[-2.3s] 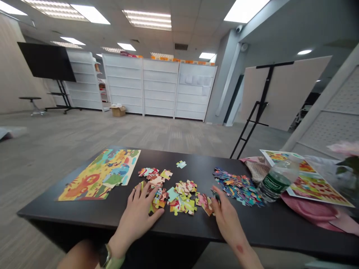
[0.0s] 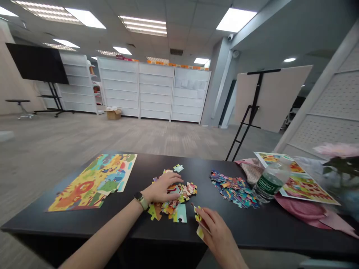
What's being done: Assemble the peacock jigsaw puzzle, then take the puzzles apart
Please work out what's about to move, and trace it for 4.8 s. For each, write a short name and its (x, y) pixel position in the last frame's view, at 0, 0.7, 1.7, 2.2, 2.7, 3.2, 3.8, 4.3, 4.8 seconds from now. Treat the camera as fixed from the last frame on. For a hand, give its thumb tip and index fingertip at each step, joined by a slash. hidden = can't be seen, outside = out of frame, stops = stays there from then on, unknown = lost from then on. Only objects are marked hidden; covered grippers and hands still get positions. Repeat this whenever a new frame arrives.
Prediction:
pile of green, pink and yellow puzzle pieces: (174, 198) (165, 194) (173, 195) (172, 194) (173, 193) (172, 194) (180, 186) (181, 176) (179, 176)
left hand: (179, 195)/(184, 182) (179, 222)/(186, 222) (167, 199)/(168, 174) (165, 182)/(170, 175) (154, 170)/(156, 169) (166, 187)/(165, 172) (175, 199)/(177, 174) (181, 187)/(178, 167) (124, 177)/(126, 171)
right hand: (202, 223)/(193, 209) (180, 197)/(178, 179) (186, 193)/(180, 182) (176, 207)/(171, 180) (182, 213)/(175, 179) (179, 220)/(171, 183) (182, 213)/(176, 179) (180, 185)/(178, 172) (187, 178)/(183, 173)

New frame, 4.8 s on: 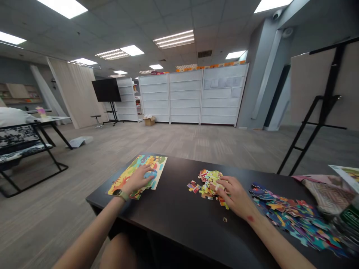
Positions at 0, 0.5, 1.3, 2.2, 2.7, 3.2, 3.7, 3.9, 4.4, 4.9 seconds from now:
pile of green, pink and yellow puzzle pieces: (209, 185) (218, 187) (224, 189) stops
yellow lion jungle jigsaw puzzle: (139, 176) (145, 187) (157, 191) (162, 196) (161, 196) (161, 196) (161, 196) (161, 196) (161, 196) (165, 168)
small green puzzle section: hidden hidden hidden (188, 186) (188, 186) (184, 186) (188, 187) (195, 184) (184, 195) (184, 194)
left hand: (156, 178)/(157, 173) (160, 188)/(159, 185) (170, 191)/(170, 179) (192, 191)/(194, 181) (190, 191)/(193, 181) (180, 187)/(188, 179) (188, 186)/(193, 172) (182, 179)/(187, 170) (182, 183)/(186, 177) (186, 180)/(187, 174)
right hand: (218, 189)/(213, 183) (199, 205)/(189, 192) (198, 198)/(193, 196) (214, 183)/(208, 184) (201, 194)/(194, 190) (193, 185)/(189, 181) (192, 183)/(193, 174) (199, 181)/(197, 174) (185, 202)/(183, 185) (188, 201)/(188, 180)

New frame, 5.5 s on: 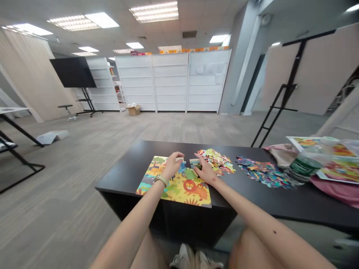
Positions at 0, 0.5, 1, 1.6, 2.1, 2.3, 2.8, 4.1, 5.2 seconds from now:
yellow lion jungle jigsaw puzzle: (175, 182) (164, 194) (164, 164) (166, 191) (153, 165) (149, 154) (141, 155) (147, 155) (152, 157)
left hand: (182, 160)/(186, 157) (177, 183)/(173, 172) (179, 183)/(176, 172) (180, 181)/(173, 172) (168, 195)/(169, 169) (160, 195)/(163, 169) (159, 185)/(166, 180) (162, 187)/(161, 169) (155, 174)/(160, 176)
right hand: (196, 167)/(193, 154) (189, 164)/(190, 161) (192, 176)/(189, 166) (190, 193)/(187, 172) (180, 194)/(168, 172) (179, 182)/(168, 166) (181, 167)/(174, 163) (171, 166)/(171, 159) (166, 191)/(162, 177)

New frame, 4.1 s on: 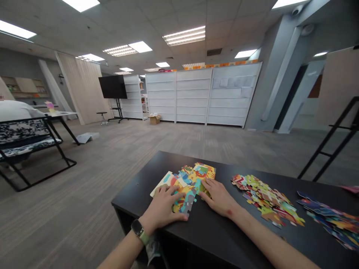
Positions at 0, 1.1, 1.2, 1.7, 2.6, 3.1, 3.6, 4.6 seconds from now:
yellow lion jungle jigsaw puzzle: (186, 186) (197, 193) (197, 192) (197, 185) (195, 191) (194, 191) (198, 187) (193, 189)
left hand: (189, 223)/(187, 195) (181, 203)/(187, 207) (179, 197)/(184, 200) (168, 190)/(173, 191) (185, 206)/(186, 199) (185, 215)/(187, 203) (173, 184)/(179, 182) (187, 221)/(182, 199)
right hand: (200, 192)/(199, 181) (198, 236)/(190, 209) (195, 231)/(189, 210) (203, 195)/(199, 198) (194, 223)/(186, 206) (211, 180)/(207, 178) (197, 212)/(193, 198) (203, 208)/(206, 207)

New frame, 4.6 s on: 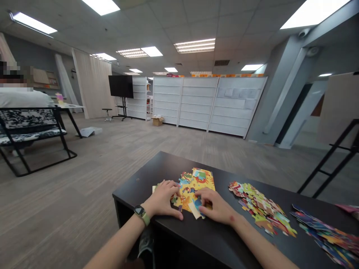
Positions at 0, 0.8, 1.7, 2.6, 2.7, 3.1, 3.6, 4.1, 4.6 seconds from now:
left hand: (184, 220)/(180, 198) (177, 186)/(181, 191) (183, 200)/(182, 184) (180, 196)/(179, 186) (182, 198)/(179, 187) (187, 206)/(182, 185) (186, 204)/(183, 188) (187, 214)/(186, 195) (182, 193)/(180, 191)
right hand: (200, 209)/(203, 209) (201, 201)/(200, 196) (197, 204)/(193, 194) (206, 190)/(204, 185) (205, 191)/(203, 187) (205, 188)/(205, 181) (205, 184)/(207, 174) (201, 186)/(200, 181) (215, 192)/(212, 189)

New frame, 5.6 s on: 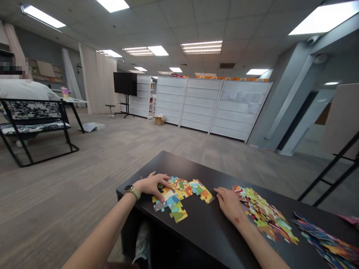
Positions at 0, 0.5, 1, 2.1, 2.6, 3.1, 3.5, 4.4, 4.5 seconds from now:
yellow lion jungle jigsaw puzzle: (177, 194) (180, 194) (182, 193) (188, 194) (189, 199) (187, 199) (189, 196) (190, 195) (191, 199)
left hand: (166, 203)/(172, 189) (173, 196)/(176, 183) (184, 212)/(184, 186) (187, 214)/(188, 198) (187, 219)/(191, 194) (190, 216)/(192, 195) (189, 215)/(193, 191) (180, 203)/(188, 203) (182, 210)/(193, 205)
right hand: (216, 194)/(212, 190) (205, 191)/(206, 186) (207, 193)/(206, 185) (206, 192)/(206, 182) (218, 187)/(213, 183) (194, 212)/(191, 193) (202, 197)/(195, 189) (208, 191)/(203, 192) (212, 190)/(206, 191)

